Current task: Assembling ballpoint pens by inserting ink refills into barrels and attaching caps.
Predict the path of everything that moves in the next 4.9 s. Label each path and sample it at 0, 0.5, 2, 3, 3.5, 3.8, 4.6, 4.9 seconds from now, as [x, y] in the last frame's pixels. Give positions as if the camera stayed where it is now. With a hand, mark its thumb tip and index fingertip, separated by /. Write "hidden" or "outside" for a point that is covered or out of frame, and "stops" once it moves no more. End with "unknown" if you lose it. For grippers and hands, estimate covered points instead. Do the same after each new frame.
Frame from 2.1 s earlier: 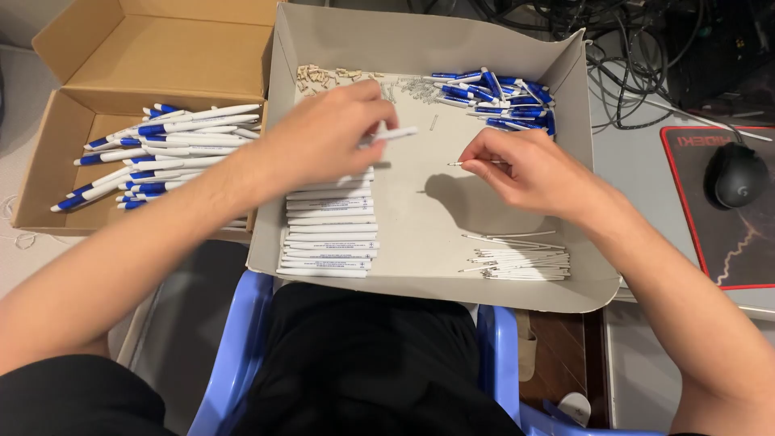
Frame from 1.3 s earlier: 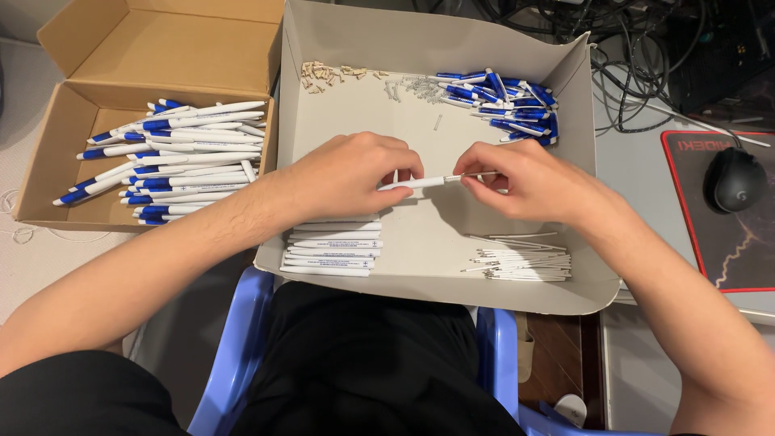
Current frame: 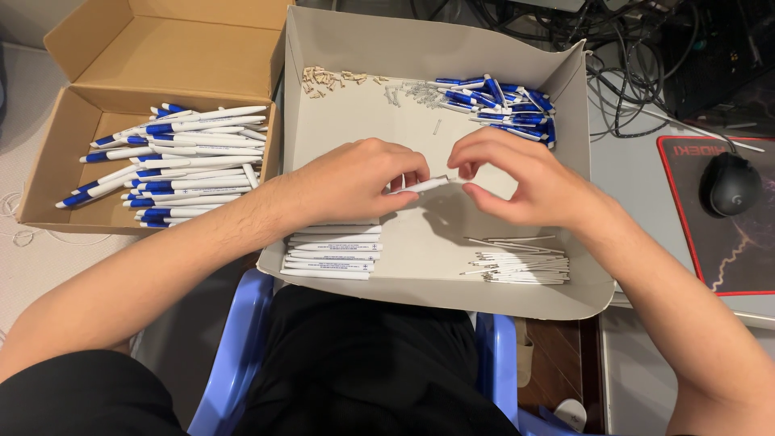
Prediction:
white pen barrel: [411, 189] [417, 167] [416, 184] [436, 172] [458, 163] [457, 165] [457, 159] [458, 154]
blue pen cap with white clip: hidden hidden [487, 156] [459, 195] [460, 193] [460, 196] [457, 191] [454, 186]
left hand: [410, 195]/[417, 188] [412, 176]/[450, 131] [409, 194]/[432, 170] [441, 171]/[441, 157] [368, 59]/[373, 62] [303, 72]/[311, 83] [315, 62]/[345, 63] [410, 116]/[434, 118]
right hand: [466, 181]/[449, 170] [499, 151]/[487, 134] [504, 155]/[482, 145] [469, 199]/[458, 188] [466, 202]/[462, 194] [466, 204]/[462, 197] [464, 198]/[458, 190] [461, 195]/[460, 184]

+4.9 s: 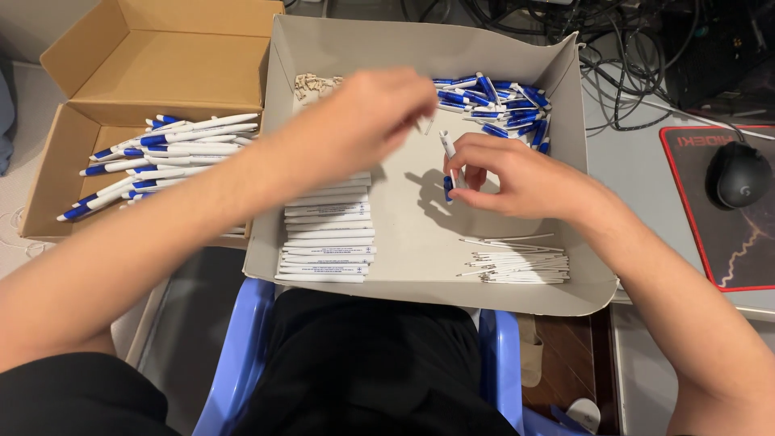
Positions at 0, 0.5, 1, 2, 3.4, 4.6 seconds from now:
white pen barrel: [451, 154] [449, 152] [448, 151] [448, 157] [372, 205] [372, 214]
blue pen cap with white clip: [448, 187] [446, 188] [449, 198] [449, 194] [443, 188] [424, 205]
small beige click plunger: [420, 125] hidden hidden [449, 185] [441, 181] hidden
left hand: [399, 118]/[422, 119] [404, 174]/[444, 171] [420, 172]/[445, 175] [438, 159]/[439, 132] [376, 208]/[377, 199] [387, 217]/[395, 205]
right hand: [455, 195]/[454, 184] [455, 186]/[445, 185] [455, 189]/[459, 191] [454, 191]/[453, 189] [449, 195]/[447, 181] [434, 215]/[405, 195]

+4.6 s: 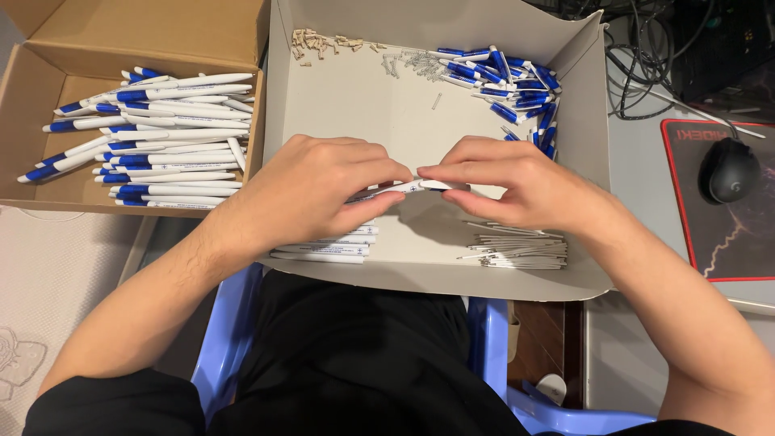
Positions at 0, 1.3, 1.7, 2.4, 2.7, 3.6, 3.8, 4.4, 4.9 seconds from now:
left hand: [399, 196]/[407, 183] [398, 200]/[405, 189] [401, 203]/[407, 187] [404, 197]/[413, 182] [403, 198]/[413, 181] [406, 194]/[411, 191] [402, 191]/[407, 192] [405, 203]/[416, 195] [409, 216]/[426, 187]
right hand: [448, 196]/[420, 173] [443, 197]/[413, 173] [440, 200]/[430, 182] [441, 205]/[439, 172] [446, 195]/[440, 176] [436, 204]/[422, 190] [442, 201]/[437, 185] [444, 191]/[450, 209] [444, 200]/[439, 200]

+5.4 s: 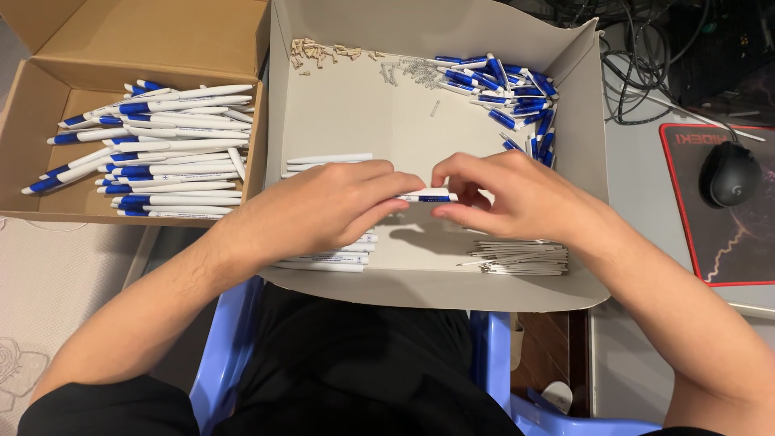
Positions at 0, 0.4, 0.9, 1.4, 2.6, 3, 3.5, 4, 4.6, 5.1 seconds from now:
left hand: [402, 211]/[423, 193] [406, 222]/[423, 196] [404, 210]/[417, 194] [401, 213]/[431, 187] [405, 213]/[412, 195] [402, 204]/[409, 193] [405, 217]/[413, 196] [400, 209]/[417, 194] [403, 208]/[405, 199] [401, 205]/[412, 200]
right hand: [442, 215]/[438, 188] [445, 196]/[446, 200] [443, 207]/[436, 193] [438, 212]/[434, 190] [447, 189]/[454, 204] [445, 201]/[437, 194] [443, 193]/[449, 211] [441, 206]/[441, 198] [440, 197]/[450, 207] [444, 188]/[454, 209]

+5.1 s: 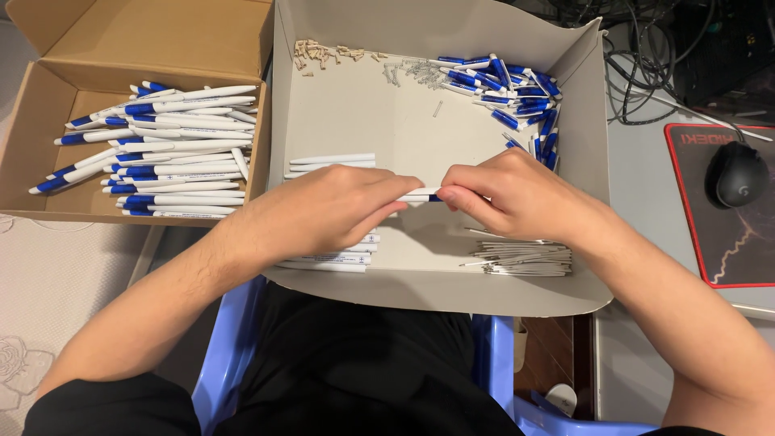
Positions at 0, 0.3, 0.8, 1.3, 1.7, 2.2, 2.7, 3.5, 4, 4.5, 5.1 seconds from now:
white pen barrel: [390, 197] [392, 186] [387, 174] [146, 32] [200, 116] hidden hidden hidden hidden hidden hidden
blue pen cap with white clip: [441, 196] [443, 192] [435, 182] [149, 2] [156, 95] hidden hidden hidden hidden hidden hidden
thin ink refill: hidden hidden hidden hidden hidden hidden [478, 203] [490, 164] [474, 161] [458, 169] [460, 171]
left hand: [403, 204]/[413, 200] [404, 195]/[407, 193] [395, 185]/[412, 172] [135, 47]/[157, 22] [151, 95]/[154, 108] [209, 93]/[202, 96] [386, 82]/[386, 89] [435, 110]/[429, 98] [405, 167]/[405, 156] [400, 171]/[405, 163] [403, 173]/[408, 165]
right hand: [446, 187]/[456, 208] [457, 185]/[452, 213] [452, 201]/[458, 215] [464, 181]/[478, 195] [483, 218]/[493, 223] [493, 225]/[500, 234] [477, 208]/[481, 207] [479, 168]/[472, 172] [466, 165]/[462, 162] [459, 172]/[456, 173] [463, 173]/[457, 177]

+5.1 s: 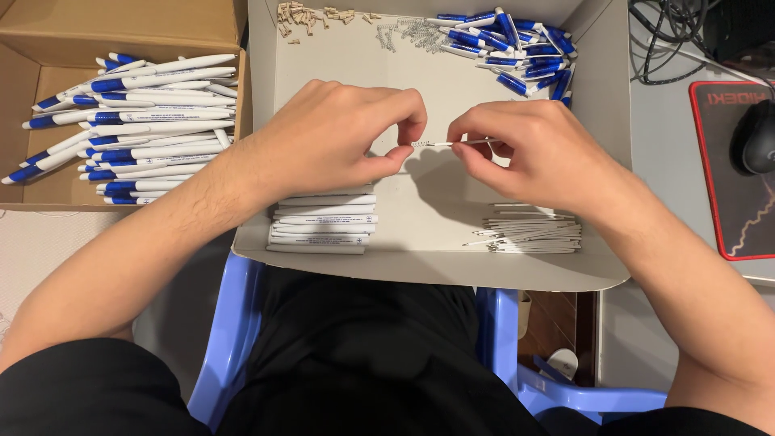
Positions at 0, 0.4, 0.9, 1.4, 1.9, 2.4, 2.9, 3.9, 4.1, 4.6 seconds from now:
thin ink refill: [460, 143] [462, 147] [467, 150] [468, 140] [468, 136] [470, 131] [472, 134] [453, 138] [456, 135] [436, 116]
small metal spring: [424, 144] [430, 149] [436, 154] [439, 142] [439, 137] [440, 128] [445, 132] hidden hidden hidden
white pen barrel: [326, 134] [326, 134] [326, 134] [326, 134] [330, 138] [353, 137] [358, 135] [393, 150] [395, 149] [405, 143]
left hand: [398, 147]/[403, 138] [404, 149]/[406, 143] [421, 103]/[409, 97] [305, 134]/[332, 135] [300, 135]/[325, 146] [348, 135]/[359, 144] [361, 136]/[371, 135] [397, 160]/[403, 146] [399, 158]/[407, 144] [409, 151]/[414, 132]
right hand: [464, 146]/[457, 150] [456, 151]/[451, 151] [449, 156]/[453, 156] [455, 144]/[458, 146] [456, 141]/[461, 142] [457, 136]/[459, 136] [467, 139]/[468, 146] [458, 148]/[432, 124] [464, 135]/[435, 120] [449, 140]/[441, 122]

